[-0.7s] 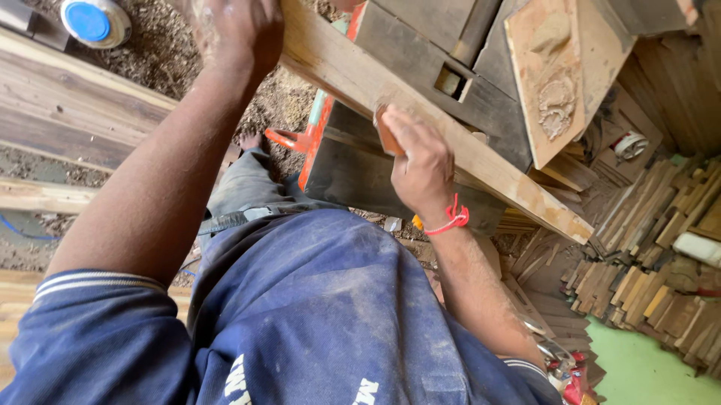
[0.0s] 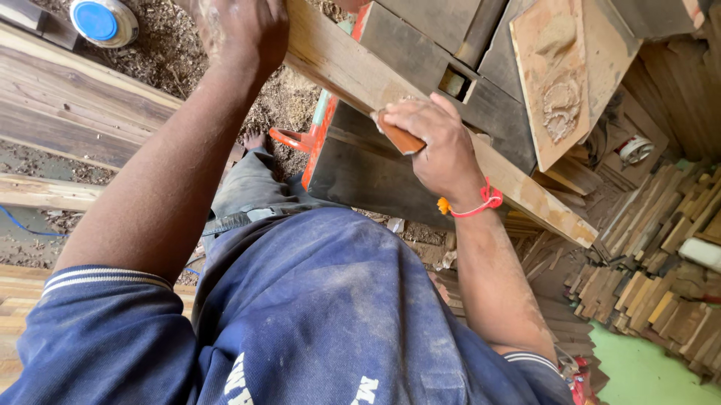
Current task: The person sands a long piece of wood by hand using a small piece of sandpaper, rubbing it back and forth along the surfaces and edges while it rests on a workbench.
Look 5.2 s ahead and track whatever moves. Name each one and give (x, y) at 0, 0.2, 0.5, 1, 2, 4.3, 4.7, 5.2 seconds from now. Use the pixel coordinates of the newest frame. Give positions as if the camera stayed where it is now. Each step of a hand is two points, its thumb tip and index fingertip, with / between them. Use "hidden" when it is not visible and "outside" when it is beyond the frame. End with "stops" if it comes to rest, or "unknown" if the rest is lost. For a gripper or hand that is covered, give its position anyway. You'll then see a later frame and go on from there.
long wooden plank: (377, 90) (373, 91) (375, 89) (400, 111) (475, 146) hidden (473, 141) (470, 149)
small orange-handled putty scraper: (400, 133) (408, 126) (418, 114) (469, 183) (503, 199) (345, 130) (334, 127) (369, 143)
left hand: (267, 3)/(257, 7) (265, 4)/(257, 2) (266, 7)/(254, 4) outside (213, 28)/(219, 18) unknown
right hand: (406, 130)/(387, 118) (419, 124)/(393, 116) (429, 108)/(404, 101) (473, 192)/(465, 176) (497, 209)/(495, 191) (360, 150)/(344, 118) (345, 136)/(325, 108) (389, 156)/(364, 129)

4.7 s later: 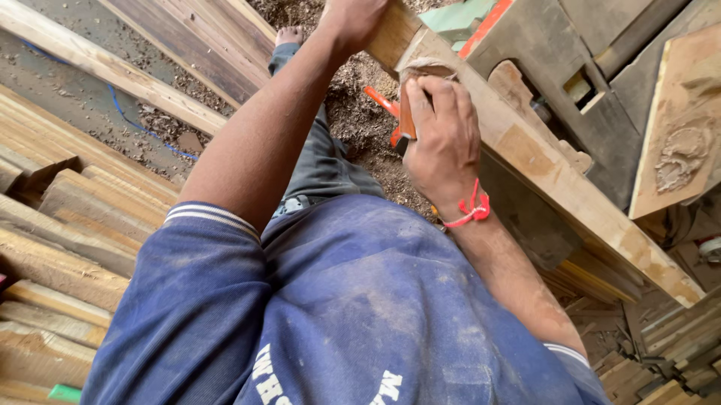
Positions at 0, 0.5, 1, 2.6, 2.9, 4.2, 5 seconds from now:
long wooden plank: (541, 166) (535, 174) (534, 176) (543, 184) (542, 177) (534, 175) (533, 179)
small orange-handled putty scraper: (412, 104) (441, 131) (431, 135) (471, 145) (471, 132) (380, 67) (434, 73)
left hand: (385, 4)/outside (383, 2)/outside (380, 2)/(380, 1) (374, 4)/(372, 3) outside (368, 11)/(370, 4) (365, 6)/(373, 9)
right hand: (419, 116)/(411, 82) (456, 150)/(441, 115) (441, 140)/(427, 114) (487, 163)/(472, 132) (483, 154)/(474, 118) (371, 82)/(390, 55) (440, 87)/(436, 59)

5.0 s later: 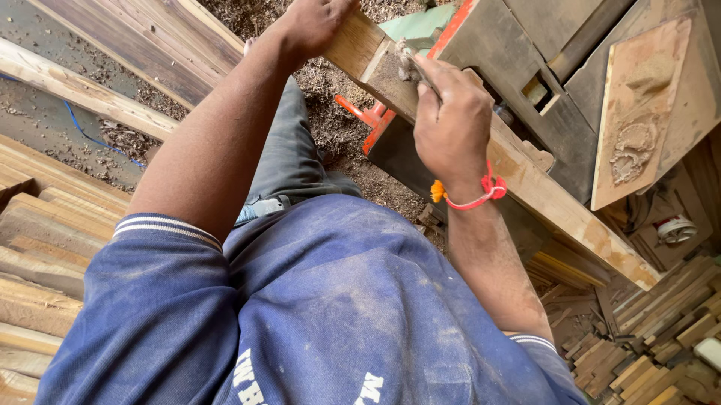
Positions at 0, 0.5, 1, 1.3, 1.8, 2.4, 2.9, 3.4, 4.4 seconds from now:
long wooden plank: (518, 171) (513, 176) (514, 176) (516, 178) (513, 173) (522, 183) (536, 187) (526, 205) (519, 195)
small orange-handled putty scraper: (419, 70) (368, 96) (434, 84) (392, 58) (432, 66) (418, 115) (480, 191) (536, 236) (557, 212)
left hand: (345, 4)/(353, 7) outside/(360, 11) (354, 2)/(360, 7) outside/(360, 5) outside/(354, 5) outside/(355, 4) outside outside/(397, 16) outside/(398, 19)
right hand: (425, 83)/(420, 55) (389, 114)/(378, 81) (433, 95)/(437, 66) (387, 74)/(403, 43) (435, 82)/(426, 57) (449, 115)/(415, 107) (476, 201)/(476, 185) (535, 244)/(541, 231) (550, 221)/(563, 206)

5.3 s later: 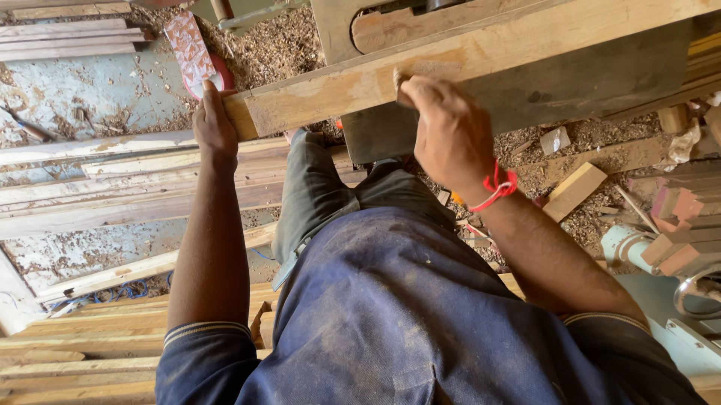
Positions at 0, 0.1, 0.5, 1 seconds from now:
small orange-handled putty scraper: (404, 89) (402, 100) (456, 77) (444, 122)
left hand: (201, 84)/(236, 97) (202, 84)/(236, 96) (204, 81)/(236, 93) (200, 73)/(231, 81)
right hand: (424, 97)/(410, 83) (427, 110)/(411, 92) (478, 91)/(462, 73) (465, 131)/(451, 109)

